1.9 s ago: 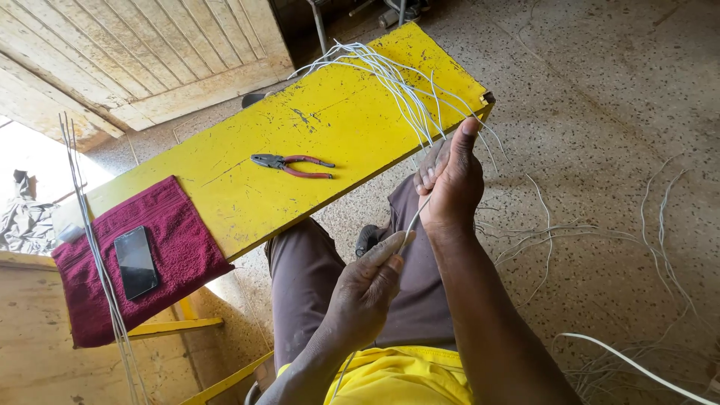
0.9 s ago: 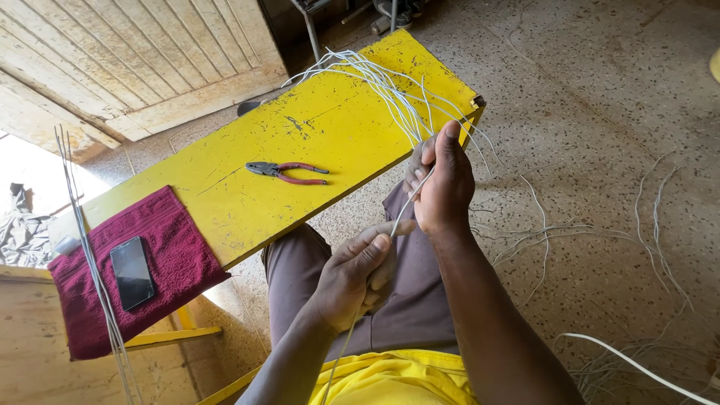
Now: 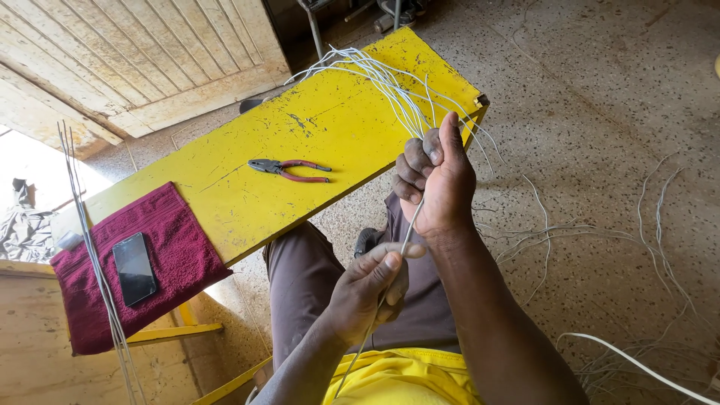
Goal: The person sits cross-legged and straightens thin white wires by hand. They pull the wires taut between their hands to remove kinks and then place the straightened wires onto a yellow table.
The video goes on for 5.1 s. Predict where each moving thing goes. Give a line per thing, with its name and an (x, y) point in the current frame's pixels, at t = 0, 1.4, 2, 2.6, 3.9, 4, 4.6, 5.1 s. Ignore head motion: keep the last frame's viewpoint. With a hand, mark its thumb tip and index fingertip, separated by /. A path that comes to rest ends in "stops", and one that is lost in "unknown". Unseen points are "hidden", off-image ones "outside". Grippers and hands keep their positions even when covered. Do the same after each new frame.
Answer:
thin white wire: (399, 256) (413, 245) (405, 237) (409, 251) (427, 239) (424, 237) (405, 238) (407, 244)
left hand: (395, 255)/(421, 252) (421, 249)/(437, 245) (408, 237)/(426, 241) (417, 216)/(418, 269) (431, 235)/(426, 250) (427, 232)/(428, 237) (422, 227)/(435, 207) (431, 240)/(437, 209)
right hand: (459, 114)/(438, 160) (471, 137)/(452, 182) (446, 142)/(421, 179) (459, 118)/(443, 168) (485, 143)/(457, 184) (472, 143)/(460, 190) (464, 129)/(445, 183) (424, 133)/(453, 180)

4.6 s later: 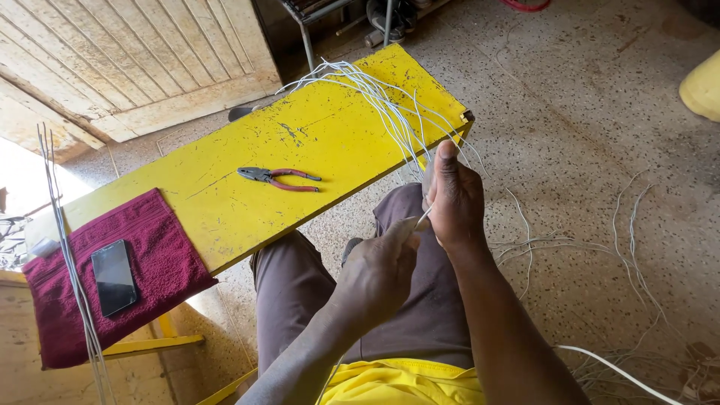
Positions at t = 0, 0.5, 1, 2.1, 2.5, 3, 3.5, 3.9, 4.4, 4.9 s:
thin white wire: (396, 250) (398, 256) (388, 245) (412, 250) (413, 252) (416, 256) (420, 257) (405, 253) (411, 252) (411, 254)
left hand: (412, 239)/(425, 220) (422, 251)/(427, 222) (399, 236)/(412, 240) (415, 252)/(430, 256) (417, 254)/(433, 260) (417, 261)/(435, 264) (420, 262)/(439, 265) (401, 242)/(427, 246) (415, 253)/(429, 222) (416, 261)/(424, 221)
right hand: (454, 146)/(435, 197) (415, 148)/(443, 194) (447, 158)/(421, 197) (423, 196)/(417, 204) (436, 173)/(393, 206) (434, 187)/(390, 209) (434, 192)/(392, 188) (445, 159)/(408, 194) (489, 144)/(463, 185) (462, 131)/(447, 184)

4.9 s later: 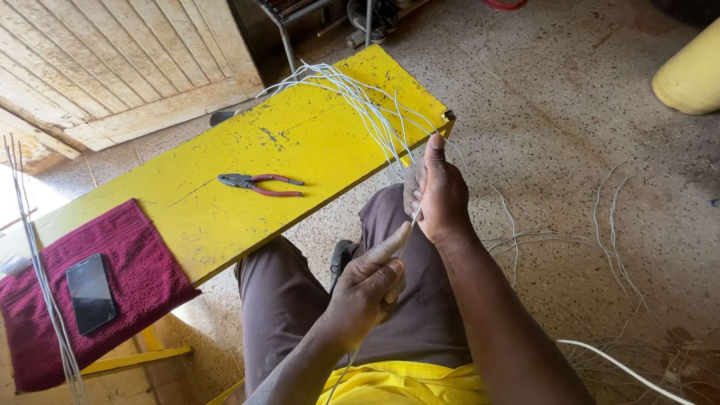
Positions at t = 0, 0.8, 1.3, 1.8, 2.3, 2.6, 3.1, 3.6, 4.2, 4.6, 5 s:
thin white wire: (395, 256) (382, 273) (389, 261) (394, 256) (392, 285) (383, 270) (386, 247) (391, 242) (385, 238) (396, 221) (400, 212)
left hand: (400, 263)/(407, 223) (374, 277)/(397, 268) (391, 245)/(392, 283) (399, 248)/(372, 284) (378, 248)/(414, 281) (373, 272)/(391, 273) (379, 245)/(386, 274) (383, 243)/(376, 278) (355, 267)/(369, 279) (361, 248)/(360, 288) (370, 243)/(349, 288)
right hand: (440, 132)/(428, 185) (491, 129)/(460, 161) (453, 132)/(433, 153) (470, 147)/(445, 165) (476, 132)/(452, 142) (471, 134)/(446, 146) (437, 156)/(427, 189) (448, 167)/(435, 197) (455, 158)/(425, 178) (436, 159)/(417, 201) (429, 158)/(414, 201)

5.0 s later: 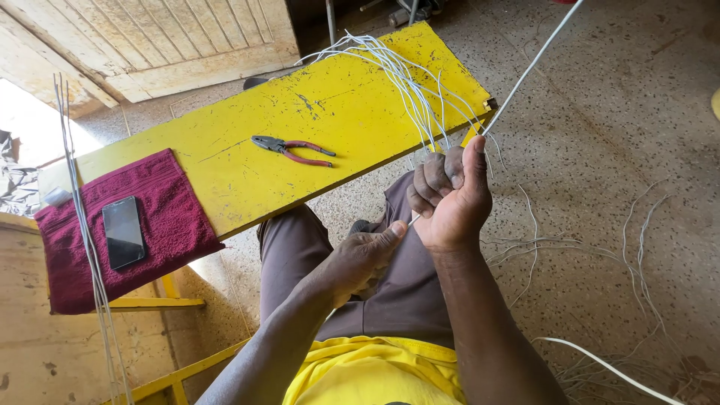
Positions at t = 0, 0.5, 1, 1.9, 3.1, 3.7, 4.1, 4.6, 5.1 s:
thin white wire: (441, 191) (460, 178) (469, 165) (439, 192) (414, 241) (399, 270) (400, 264) (398, 260) (404, 270)
left hand: (405, 219)/(377, 261) (372, 217)/(408, 256) (386, 245)/(395, 256) (375, 220)/(407, 263) (223, 220)/(235, 205) (223, 214)/(261, 202) (224, 219)/(266, 205) (204, 221)/(232, 199) (237, 214)/(244, 205)
right hand: (482, 138)/(458, 181) (505, 124)/(483, 167) (506, 140)/(474, 171) (479, 137)/(463, 179) (370, 227)/(368, 217) (357, 254)/(345, 245) (367, 254)/(357, 245) (372, 254)/(362, 245) (338, 253)/(329, 237)

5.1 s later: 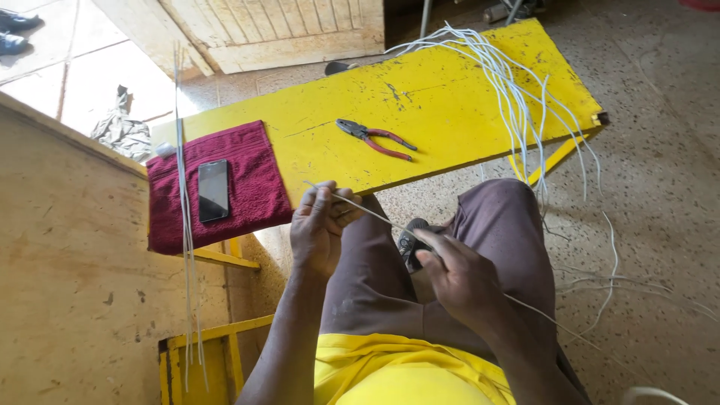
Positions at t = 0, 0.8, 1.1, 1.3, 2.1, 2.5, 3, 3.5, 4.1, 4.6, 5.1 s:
thin white wire: (484, 281) (520, 285) (518, 287) (518, 289) (522, 289) (528, 289) (535, 289) (539, 291) (549, 292) (546, 292) (535, 288)
left hand: (323, 193)/(330, 185) (365, 228)/(371, 219) (366, 236)/(364, 229) (367, 234)/(364, 229) (346, 213)/(372, 210) (352, 206)/(387, 204) (353, 206)/(390, 206) (349, 204)/(384, 215) (346, 220)/(401, 220) (344, 212)/(392, 230) (377, 215)/(390, 207)
right hand: (419, 250)/(411, 232) (440, 241)/(448, 257) (438, 244)/(452, 266) (439, 243)/(453, 269) (444, 232)/(458, 264) (448, 227)/(462, 263) (447, 226)/(460, 264) (441, 229)/(455, 266) (446, 231)/(463, 268) (440, 236)/(452, 271) (446, 238)/(436, 241)

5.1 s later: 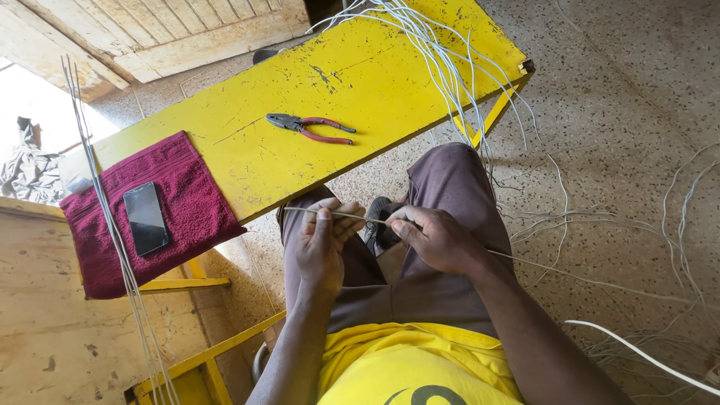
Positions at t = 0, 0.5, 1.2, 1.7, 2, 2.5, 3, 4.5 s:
thin white wire: (488, 251) (459, 253) (458, 269) (457, 265) (459, 266) (459, 261) (462, 263) (447, 252)
left hand: (322, 211)/(334, 200) (273, 192)/(275, 177) (284, 192)/(267, 181) (276, 189)/(295, 180) (275, 196)/(315, 201) (275, 196)/(314, 202) (361, 213)/(343, 201) (279, 186)/(311, 191)
right hand: (395, 221)/(386, 224) (403, 238)/(382, 221) (398, 251)/(375, 237) (398, 246)/(377, 232) (397, 247)/(379, 235) (401, 243)/(382, 232) (394, 241)/(387, 233) (408, 238)/(397, 230)

